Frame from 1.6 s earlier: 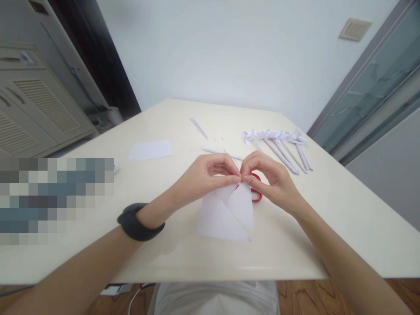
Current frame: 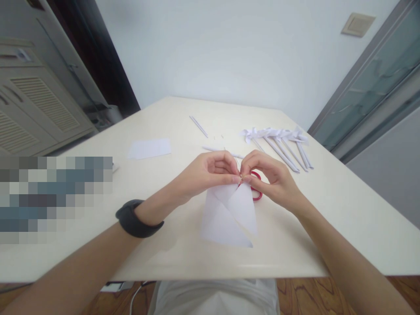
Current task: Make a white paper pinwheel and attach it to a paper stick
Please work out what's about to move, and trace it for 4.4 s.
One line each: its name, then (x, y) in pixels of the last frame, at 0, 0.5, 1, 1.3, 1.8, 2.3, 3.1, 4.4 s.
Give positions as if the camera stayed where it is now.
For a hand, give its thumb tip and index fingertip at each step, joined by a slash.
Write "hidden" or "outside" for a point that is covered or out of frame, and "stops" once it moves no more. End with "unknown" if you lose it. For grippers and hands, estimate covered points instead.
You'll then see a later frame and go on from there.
white paper square with diagonal cuts: (229, 213) (230, 210) (228, 183) (232, 180) (236, 182) (237, 186) (232, 199) (234, 199)
left hand: (243, 180)/(237, 175) (243, 177)/(237, 173) (229, 155)/(228, 155) (228, 156)/(226, 155) (230, 170)/(232, 164) (236, 174)/(236, 173) (240, 177)/(236, 178) (239, 172)/(235, 176)
right hand: (245, 178)/(246, 180) (244, 178)/(242, 176) (241, 176)/(242, 177) (245, 169)/(247, 173) (245, 168)/(246, 171) (247, 169)/(245, 172) (240, 170)/(240, 173) (243, 172)/(239, 174)

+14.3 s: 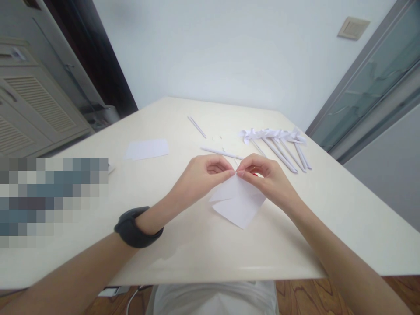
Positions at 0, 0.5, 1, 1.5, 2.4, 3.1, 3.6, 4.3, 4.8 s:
white paper square with diagonal cuts: (238, 198) (236, 199) (235, 202) (229, 196) (236, 199) (237, 200) (232, 198) (236, 200) (236, 205)
left hand: (234, 173)/(233, 177) (233, 172)/(233, 176) (230, 175)/(231, 181) (228, 171)/(231, 176) (244, 176)/(242, 180) (242, 178)/(242, 180) (240, 176)/(240, 179) (239, 175)/(239, 179) (240, 172)/(241, 176)

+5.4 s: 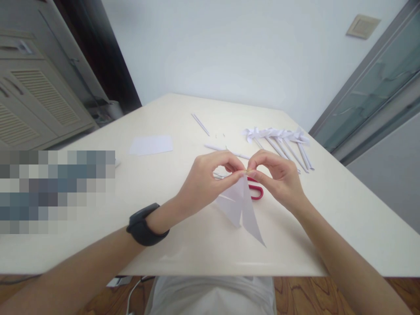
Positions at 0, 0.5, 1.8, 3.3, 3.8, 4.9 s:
white paper square with diagonal cuts: (240, 203) (243, 199) (235, 195) (245, 203) (244, 201) (245, 178)
left hand: (245, 172)/(245, 177) (250, 171)/(250, 173) (250, 173)/(249, 174) (250, 176)/(248, 175) (250, 181)/(251, 180) (244, 174)/(244, 167)
right hand: (248, 175)/(250, 174) (251, 174)/(252, 173) (250, 173)/(252, 173) (252, 174)/(252, 174) (251, 175)/(251, 175) (271, 144)/(257, 156)

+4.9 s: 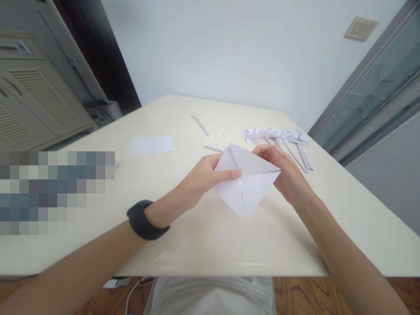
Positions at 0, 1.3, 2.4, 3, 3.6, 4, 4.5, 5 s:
white paper square with diagonal cuts: (244, 178) (238, 203) (240, 200) (238, 201) (232, 201) stops
left hand: (243, 174)/(243, 167) (242, 178)/(242, 178) stops
right hand: (270, 144)/(256, 156) (244, 177)/(243, 178) (246, 171)/(244, 173) (243, 172)/(241, 175) stops

